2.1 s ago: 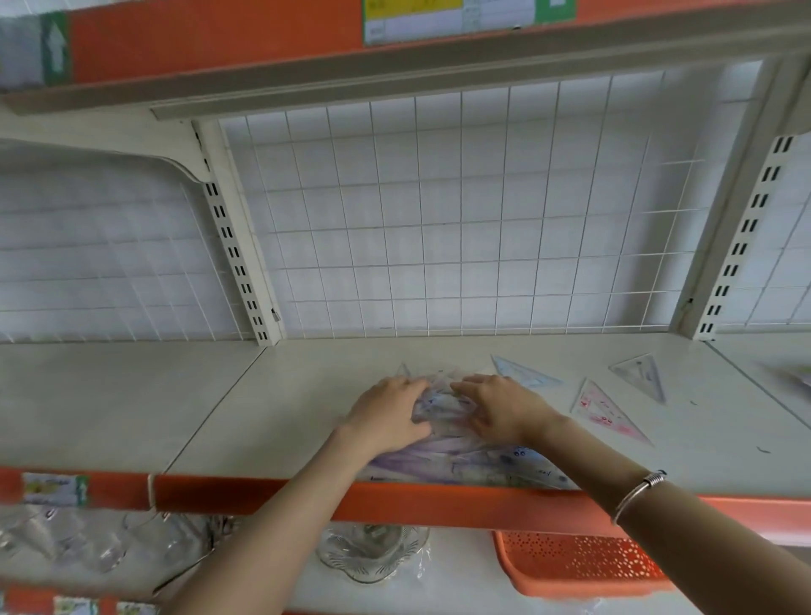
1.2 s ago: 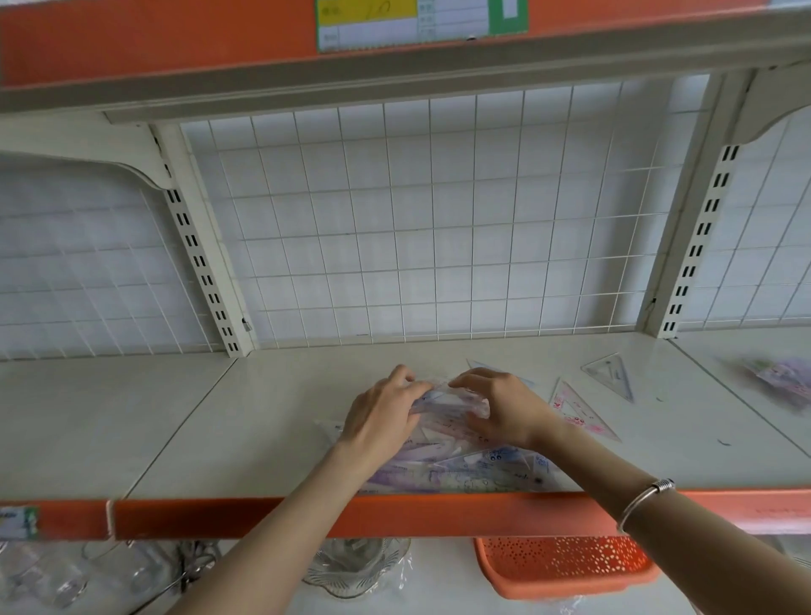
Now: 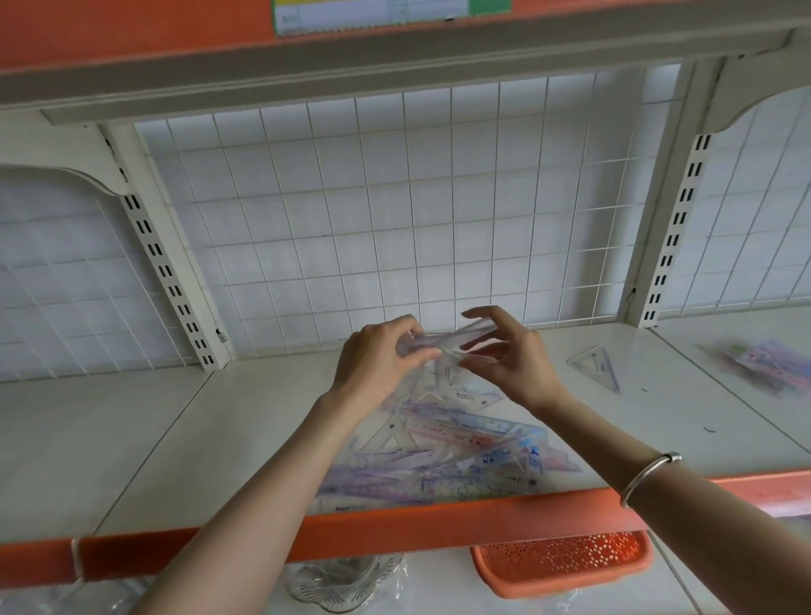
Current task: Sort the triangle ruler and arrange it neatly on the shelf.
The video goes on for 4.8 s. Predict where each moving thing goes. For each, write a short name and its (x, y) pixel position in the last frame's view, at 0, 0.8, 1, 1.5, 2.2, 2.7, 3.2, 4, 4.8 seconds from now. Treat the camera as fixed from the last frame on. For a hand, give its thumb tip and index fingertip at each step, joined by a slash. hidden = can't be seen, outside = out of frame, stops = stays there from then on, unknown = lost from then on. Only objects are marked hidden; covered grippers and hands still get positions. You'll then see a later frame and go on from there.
bunch of clear plastic rulers: (446, 341) (446, 332) (448, 330) (472, 336) (449, 410) (438, 393) hidden hidden hidden
clear straight ruler: hidden hidden hidden hidden hidden (453, 380) (475, 354) (410, 353) (386, 385)
left hand: (441, 348)/(420, 341) (441, 354)/(430, 332) (443, 354)/(431, 324) (460, 343)/(455, 333) (448, 425)/(444, 393) (425, 402)/(428, 385) (387, 417)/(411, 396) (415, 352)/(419, 354) (381, 374)/(370, 351)
right hand: (461, 362)/(464, 319) (457, 363)/(470, 299) (460, 356)/(471, 308) (493, 340)/(499, 336) (466, 433)/(463, 402) (491, 375)/(488, 370) (524, 353)/(524, 337) (456, 397)/(451, 381) (455, 419)/(448, 403)

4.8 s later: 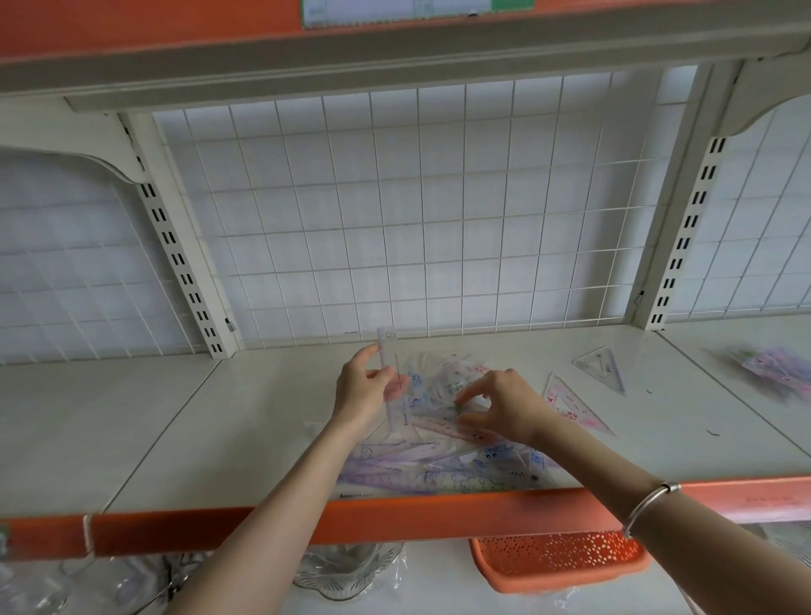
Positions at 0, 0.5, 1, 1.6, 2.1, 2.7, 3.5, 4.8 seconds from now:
clear straight ruler: (392, 378) (394, 383) (419, 385) (390, 393) (392, 392) (399, 391) (399, 388) (392, 384)
clear triangle ruler: hidden hidden hidden (451, 370) (451, 366) (493, 334) (426, 354) (426, 354)
left hand: (387, 367)/(377, 345) (386, 374)/(403, 368) (411, 373)/(425, 366) (382, 386)/(397, 376) (382, 386)/(397, 372) (391, 384)/(404, 374) (396, 384)/(407, 375) (420, 401)/(403, 375)
right hand: (459, 413)/(452, 398) (492, 412)/(479, 394) (534, 389)/(526, 364) (449, 405)/(459, 375) (458, 420)/(457, 385) (511, 381)/(488, 378) (486, 395)/(470, 385) (435, 376)/(441, 381)

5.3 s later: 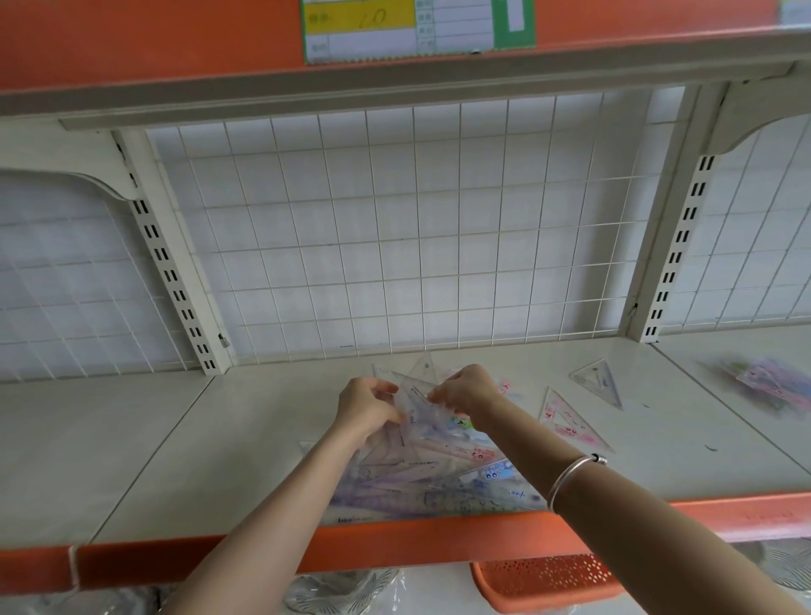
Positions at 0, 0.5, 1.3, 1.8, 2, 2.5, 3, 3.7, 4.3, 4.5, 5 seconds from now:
clear straight ruler: (385, 406) (384, 402) (414, 379) (453, 376) (444, 375) (416, 384) (415, 387) (426, 387) (427, 382) (430, 381) (437, 382)
bunch of clear triangle rulers: (418, 398) (415, 411) (491, 365) (537, 353) (513, 351) (482, 388) (482, 388) (498, 384) (509, 356) (512, 357) (517, 364)
left hand: (407, 422)/(397, 390) (406, 427)/(395, 392) (416, 387)/(422, 367) (454, 380)/(464, 366) (445, 378)/(452, 365) (420, 396)/(426, 377) (421, 399)/(425, 380) (429, 396)/(434, 378) (428, 394)/(437, 373) (432, 392)/(443, 371) (452, 393)/(445, 370)
right hand: (426, 400)/(438, 400) (425, 407)/(425, 400) (501, 378)/(487, 353) (542, 372)/(535, 351) (526, 377)/(516, 354) (489, 397)/(479, 368) (493, 396)/(487, 364) (509, 389)/(500, 378) (517, 380)/(516, 364) (521, 383)/(523, 363) (523, 383)/(530, 365)

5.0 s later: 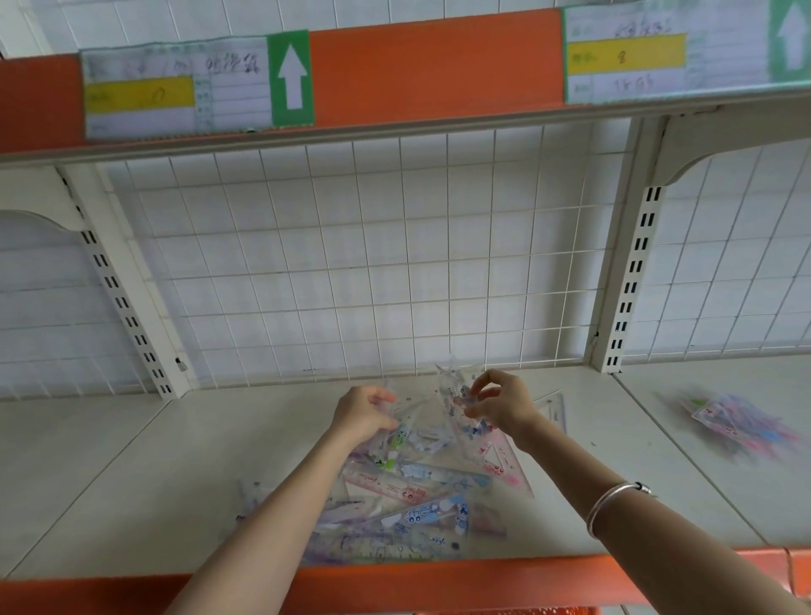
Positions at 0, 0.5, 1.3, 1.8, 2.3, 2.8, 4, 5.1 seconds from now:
clear straight ruler: (384, 412) (417, 407) (474, 398) (709, 420) outside outside outside outside
bunch of clear triangle rulers: (461, 397) (455, 397) (521, 408) (768, 434) outside outside outside outside
triangle ruler with green print: (395, 444) (390, 450) (468, 439) (733, 474) outside outside outside outside
left hand: (397, 425)/(394, 400) (412, 434)/(398, 404) (476, 413)/(476, 385) (719, 438)/(720, 406) outside outside outside outside
right hand: (466, 417)/(473, 399) (459, 417)/(468, 398) (530, 427)/(543, 412) (799, 461)/outside outside outside outside outside

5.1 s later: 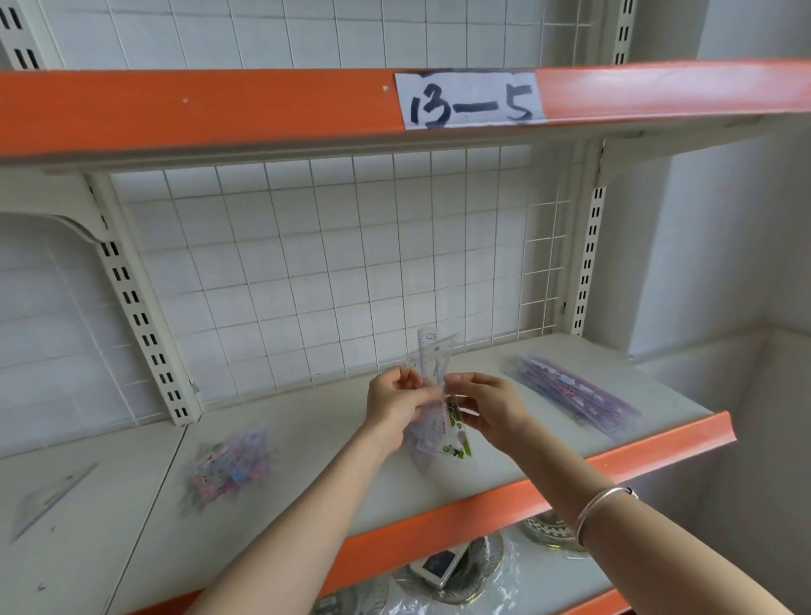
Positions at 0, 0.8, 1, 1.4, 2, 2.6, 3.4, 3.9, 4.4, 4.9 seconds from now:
clear straight ruler: (428, 374) (369, 377) (374, 383) (376, 390) (297, 397) (292, 397) (302, 394) (284, 404) (367, 390) (526, 374)
triangle ruler with green print: (455, 429) (419, 426) stops
small clear triangle ruler: (441, 354) (382, 357) (383, 360) (384, 366) (302, 372) (299, 373) (247, 409) (242, 458) hidden hidden
left hand: (441, 397)/(420, 389) (375, 393)/(364, 384) (377, 393)/(370, 383) (378, 404)/(360, 393) (297, 402)/(278, 395) (288, 397)/(270, 393) (231, 433)/(236, 410) (215, 460)/(218, 449) (302, 397)/(303, 399) (437, 372)/(432, 371)
right hand: (445, 389)/(445, 385) (433, 399)/(441, 380) (434, 401)/(438, 390) (401, 372)/(401, 375) (328, 379)/(327, 380) (298, 395)/(300, 397) (307, 393)/(301, 393) (287, 405)/(282, 406) (377, 391)/(368, 372) (525, 388)/(524, 369)

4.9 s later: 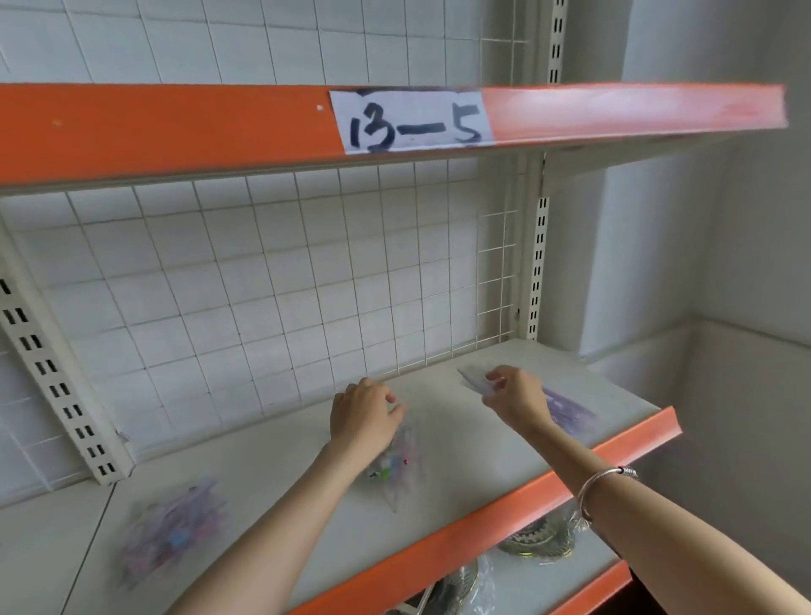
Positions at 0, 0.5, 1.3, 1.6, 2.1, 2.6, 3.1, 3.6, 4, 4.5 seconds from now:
clear straight ruler: (488, 387) (520, 391) hidden hidden hidden hidden hidden hidden hidden hidden
left hand: (399, 395)/(394, 393) (423, 396)/(415, 394) (222, 458)/(215, 454) outside outside outside outside outside outside outside
right hand: (488, 402)/(486, 382) (536, 391)/(528, 385) (328, 426)/(313, 411) (122, 511)/(112, 493) outside outside outside outside outside outside

